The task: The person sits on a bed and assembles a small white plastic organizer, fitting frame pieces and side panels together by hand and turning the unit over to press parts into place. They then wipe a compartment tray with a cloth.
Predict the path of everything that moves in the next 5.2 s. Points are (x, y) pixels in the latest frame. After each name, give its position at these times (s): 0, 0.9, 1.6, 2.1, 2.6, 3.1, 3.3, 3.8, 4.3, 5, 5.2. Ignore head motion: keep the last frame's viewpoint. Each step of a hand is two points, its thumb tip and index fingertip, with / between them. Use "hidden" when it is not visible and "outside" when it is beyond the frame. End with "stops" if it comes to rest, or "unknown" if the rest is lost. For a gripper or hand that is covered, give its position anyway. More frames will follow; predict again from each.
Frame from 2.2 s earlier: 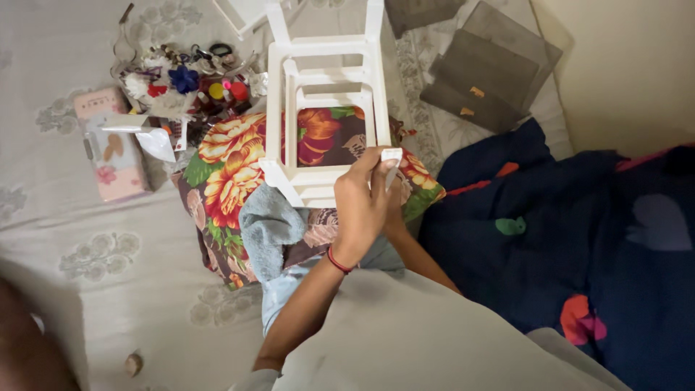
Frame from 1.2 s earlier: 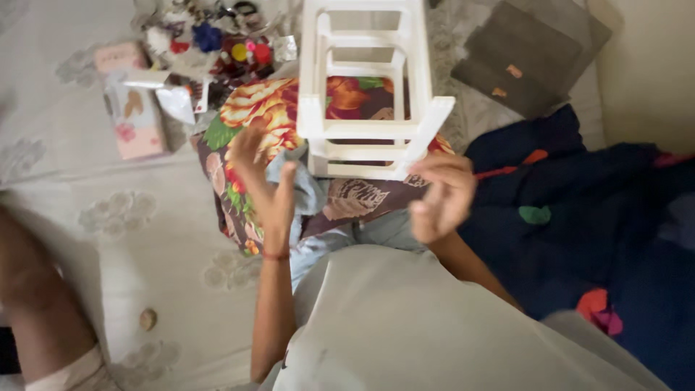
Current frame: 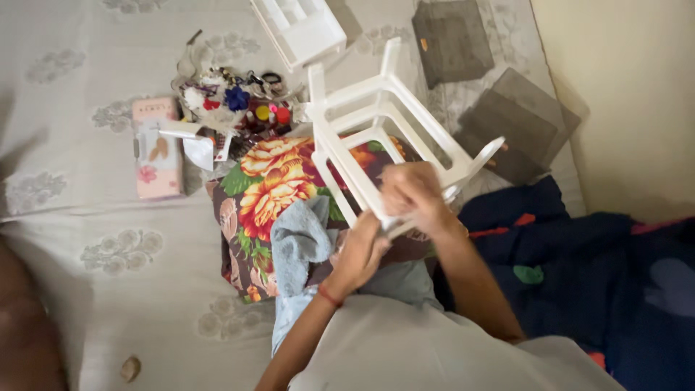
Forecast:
white plastic frame with legs: (389, 147) (415, 149) (590, 123) (473, 148) (479, 137) (500, 173) (497, 176) stops
white plastic frame with legs: (375, 165) (380, 180) (341, 146) (361, 162) (361, 161) (363, 160) (363, 160) (358, 155) (359, 160) stops
white plastic frame with legs: (367, 182) (364, 205) (345, 164) (363, 182) stops
left hand: (386, 242)/(386, 215) (377, 204)/(373, 193) (322, 191)/(321, 187) (319, 189)/(317, 186) (314, 193)/(291, 175) (336, 214)/(312, 185) (327, 211)/(311, 191) (308, 199)/(305, 192) (286, 178)/(288, 170) (305, 198)/(299, 191) (305, 195)/(298, 187)
right hand: (406, 177)/(407, 204) (377, 168)/(384, 168) (583, 159)/(577, 161) (473, 184)/(475, 190) (488, 195)/(486, 192) (457, 212)/(461, 207) (457, 215)/(462, 210) (457, 194)/(458, 182) (403, 239)/(409, 214) (412, 215)/(413, 200) (408, 220)/(414, 207)

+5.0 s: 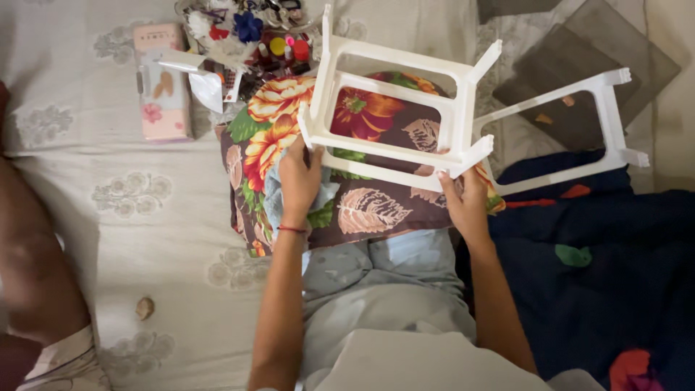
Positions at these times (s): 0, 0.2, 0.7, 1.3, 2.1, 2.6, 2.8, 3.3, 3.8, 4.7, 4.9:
white plastic frame with legs: (548, 133) (548, 133) (548, 133) (548, 133) (587, 134) (610, 141) (610, 138) (563, 140) stops
white plastic frame with legs: (391, 106) (389, 106) (388, 115) (368, 127) (373, 125) (377, 121) (378, 119) (388, 119) (382, 121) (394, 129) (410, 106)
white plastic frame with legs: (386, 133) (385, 131) (380, 135) (368, 141) (373, 144) (372, 141) (374, 139) (380, 140) (375, 133) (380, 149) (394, 135)
left hand: (320, 147)/(313, 138) (320, 143)/(312, 133) (303, 130)/(288, 110) (322, 144)/(314, 119) (330, 145)/(317, 118) (327, 147)/(316, 117) (323, 140)/(305, 113) (335, 139)/(309, 107) (336, 138)/(319, 116) (334, 110)/(297, 83) (328, 98)/(321, 88)
right hand: (441, 174)/(445, 158) (436, 179)/(444, 165) (390, 213)/(405, 190) (550, 201)/(571, 196) (585, 171)/(595, 163) (639, 188)/(651, 178) (629, 181)/(639, 171) (587, 168)/(626, 159) (324, 217)/(346, 181) (392, 203)/(392, 186) (451, 164)/(443, 149)

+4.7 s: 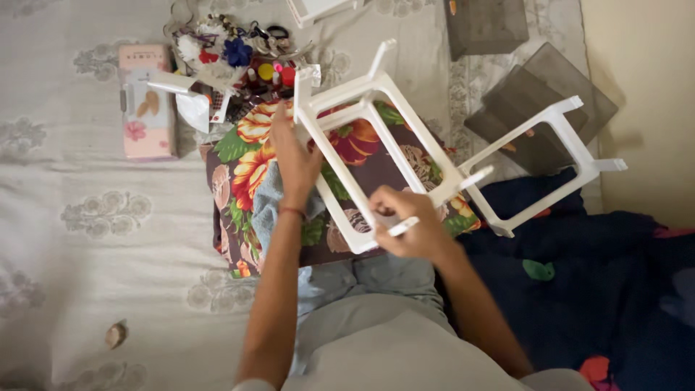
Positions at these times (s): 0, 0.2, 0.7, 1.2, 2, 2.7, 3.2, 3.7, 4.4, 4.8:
white plastic frame with legs: (377, 157) (392, 137) (406, 141) (408, 141) (433, 207) (443, 177) (408, 152) (398, 138) (431, 96) (434, 103)
white plastic frame with legs: (364, 176) (377, 162) (396, 166) (393, 162) (395, 164) (395, 164) (395, 164) (395, 164) (356, 129) (353, 132)
left hand: (319, 137)/(284, 110) (314, 125)/(307, 115) (358, 198)/(352, 187) (353, 184)/(349, 182) (318, 176)/(307, 135) (346, 141)/(345, 121) (341, 89)/(343, 70) (350, 198)/(345, 176) (442, 188)/(431, 159) (443, 186)/(434, 162)
right hand: (375, 227)/(376, 212) (429, 192)/(423, 178) (329, 196)/(351, 176) (351, 159)/(362, 153) (578, 291)/(532, 278) (635, 155)/(608, 134) (354, 200)/(352, 156) (358, 183)/(355, 160) (468, 181)/(462, 120) (508, 159)/(471, 131)

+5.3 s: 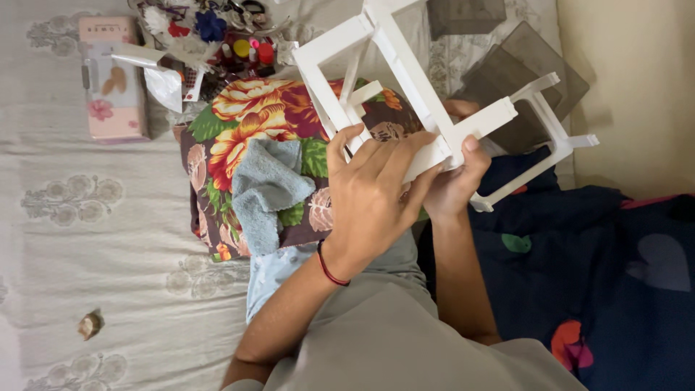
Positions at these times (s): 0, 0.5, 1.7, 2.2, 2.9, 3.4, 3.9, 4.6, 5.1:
white plastic frame with legs: (418, 87) (425, 90) (415, 124) (419, 111) (444, 167) (423, 167) (417, 156) (420, 161) (411, 158)
white plastic frame with legs: (337, 111) (339, 111) (347, 126) (347, 111) (386, 149) (363, 151) (360, 144) (357, 147) (349, 147)
left hand: (434, 164)/(430, 137) (446, 170)/(439, 147) (357, 147)/(323, 97) (365, 123)/(333, 63) (391, 154)/(388, 103) (366, 189)/(352, 138) (371, 149)/(333, 77) (421, 198)/(417, 183) (415, 200)/(409, 184)
right hand: (473, 140)/(445, 112) (465, 126)/(438, 121) (407, 198)/(392, 145) (528, 195)/(428, 121) (438, 201)/(413, 191) (405, 226)/(393, 209) (416, 230)/(412, 177) (474, 227)/(465, 212) (467, 225)/(462, 211)

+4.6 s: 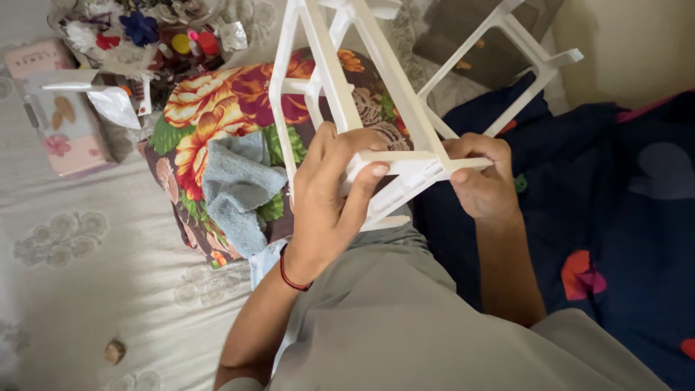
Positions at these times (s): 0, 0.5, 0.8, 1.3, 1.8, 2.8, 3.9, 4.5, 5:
white plastic frame with legs: (380, 119) (370, 118) (370, 120) (360, 119) (346, 124) (330, 132) (343, 94) (382, 111) (379, 108)
white plastic frame with legs: (315, 119) (306, 120) (303, 121) (290, 123) (283, 128) (270, 135) (285, 106) (302, 115) (306, 108)
left hand: (381, 160)/(374, 145) (374, 164)/(366, 148) (366, 164)/(359, 150) (363, 176)/(356, 158) (365, 175)/(354, 163) (380, 185)/(355, 174) (305, 46)/(278, 15) (335, 140)/(322, 119) (369, 150)/(354, 121)
right hand: (454, 175)/(444, 162) (448, 175)/(441, 161) (447, 177)/(445, 152) (437, 177)/(431, 161) (408, 183)/(412, 170) (397, 185)/(408, 175) (390, 184)/(397, 145) (419, 138)/(456, 121) (419, 148)/(457, 128)

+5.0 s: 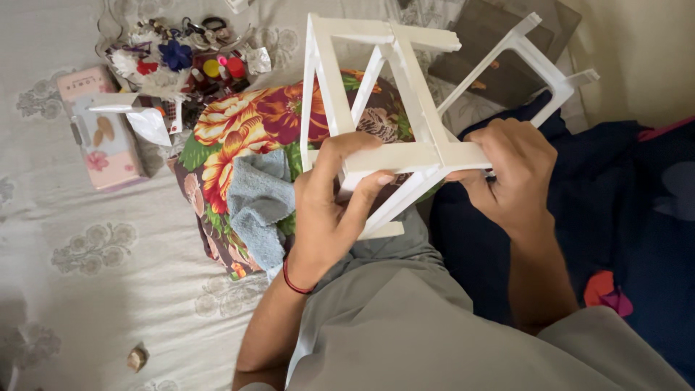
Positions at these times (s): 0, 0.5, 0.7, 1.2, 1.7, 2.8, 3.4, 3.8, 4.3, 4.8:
white plastic frame with legs: (396, 130) (401, 132) (395, 134) (411, 110) (401, 133) (405, 163) (366, 144) (355, 134) (360, 131) (363, 135)
white plastic frame with legs: (328, 130) (329, 134) (323, 138) (323, 112) (343, 138) (354, 158) (310, 148) (339, 144) (350, 147) (355, 149)
left hand: (386, 170)/(372, 143) (400, 185)/(387, 157) (401, 189)/(385, 158) (395, 158)/(324, 66) (360, 156)/(346, 114) (405, 184)/(387, 169) (270, 127)/(280, 93) (238, 89)/(266, 102) (292, 135)/(285, 110) (287, 139)/(287, 133)
right hand: (435, 167)/(472, 148) (434, 175)/(468, 149) (429, 183)/(462, 159) (443, 160)/(472, 138) (528, 166)/(512, 141) (441, 220)/(438, 202) (514, 129)/(502, 127) (465, 121)/(438, 114) (457, 131)/(436, 114) (505, 123)/(449, 127)

